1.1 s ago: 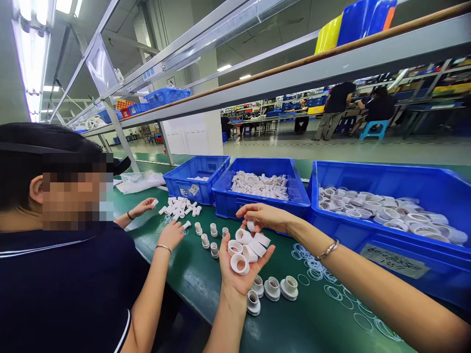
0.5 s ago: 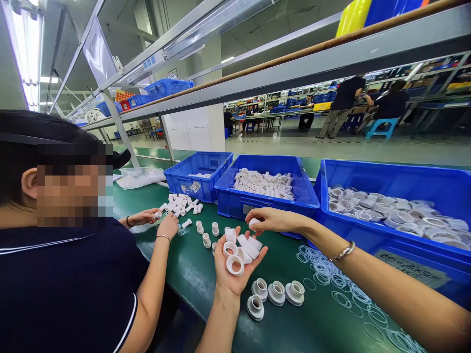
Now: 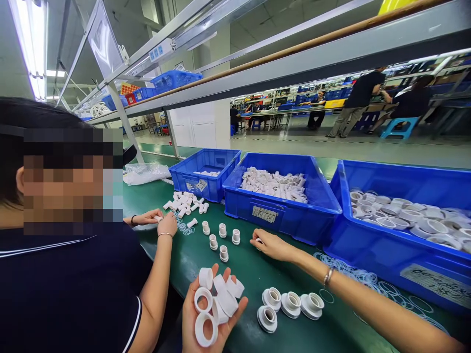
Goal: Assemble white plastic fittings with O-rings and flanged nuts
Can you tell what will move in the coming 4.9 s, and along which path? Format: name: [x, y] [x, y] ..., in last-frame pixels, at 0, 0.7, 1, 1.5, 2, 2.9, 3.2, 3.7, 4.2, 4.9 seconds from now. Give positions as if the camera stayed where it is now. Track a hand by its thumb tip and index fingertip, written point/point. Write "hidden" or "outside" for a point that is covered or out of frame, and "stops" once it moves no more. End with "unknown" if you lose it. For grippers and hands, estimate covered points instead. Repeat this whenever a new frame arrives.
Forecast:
handful of white flanged nuts: [216, 304] [219, 311] [225, 310] [242, 327] [209, 309] [213, 304] [210, 304] [212, 297] [215, 284] [211, 291]
white flanged nut: [258, 240] [236, 236] [259, 257] hidden hidden [263, 257] [263, 257] [263, 257] [275, 270] [278, 277]
white flanged nut: hidden hidden hidden [232, 267] [233, 266] [255, 278] [255, 278] [255, 278] [255, 288] [256, 298]
white flanged nut: hidden hidden hidden hidden hidden [231, 221] [222, 229] [245, 249] [263, 276] [269, 288]
white plastic fitting: [235, 236] [235, 239] [259, 252] hidden hidden [264, 252] [264, 252] [264, 252] [276, 266] [279, 273]
white plastic fitting: [224, 254] [224, 254] [224, 254] [224, 254] [233, 262] [256, 273] [256, 273] [256, 273] [256, 284] [258, 293]
white plastic fitting: [222, 230] [222, 230] [222, 230] [222, 230] [222, 230] [222, 230] [223, 231] [246, 244] [264, 271] [269, 283]
left hand: [190, 243]/[196, 235] [165, 224]/[178, 214] [212, 284]/[224, 275] [221, 290]/[241, 283] [193, 284]/[207, 270] [201, 279]/[215, 267] [199, 279]/[212, 266] [201, 273]/[214, 261] [203, 264]/[216, 252] [201, 270]/[212, 261]
right hand: [251, 240]/[255, 242] [234, 243]/[233, 234] [253, 255]/[252, 246] [229, 274]/[230, 270] [239, 270]/[233, 264] [230, 225]/[231, 225] [224, 232]/[224, 231] [240, 231]/[243, 238] [251, 253]/[251, 280] [226, 272]/[229, 272]

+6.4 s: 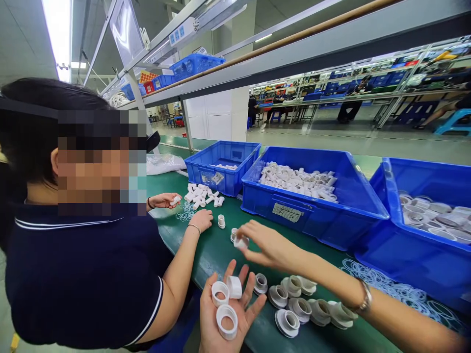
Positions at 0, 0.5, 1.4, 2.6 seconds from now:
handful of white flanged nuts: [227, 302] [223, 293] [227, 306] [219, 310]
white plastic fitting: [234, 234] [243, 237] hidden hidden
left hand: [217, 264]/[235, 254] [213, 272]/[228, 259] [217, 272]/[231, 269] [210, 277]/[223, 278]
right hand: [242, 250]/[238, 245] [244, 246]/[245, 245] [245, 281]/[230, 277] [237, 277]/[245, 285]

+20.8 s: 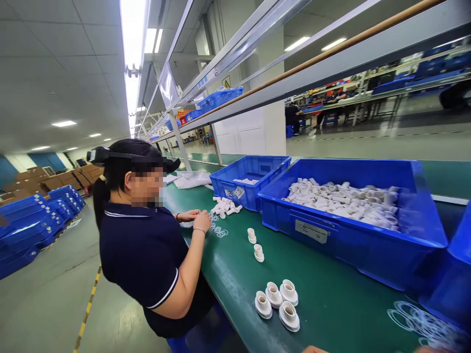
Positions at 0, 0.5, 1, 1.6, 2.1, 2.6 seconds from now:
pair of white flanged fittings: hidden hidden outside outside outside [309, 336]

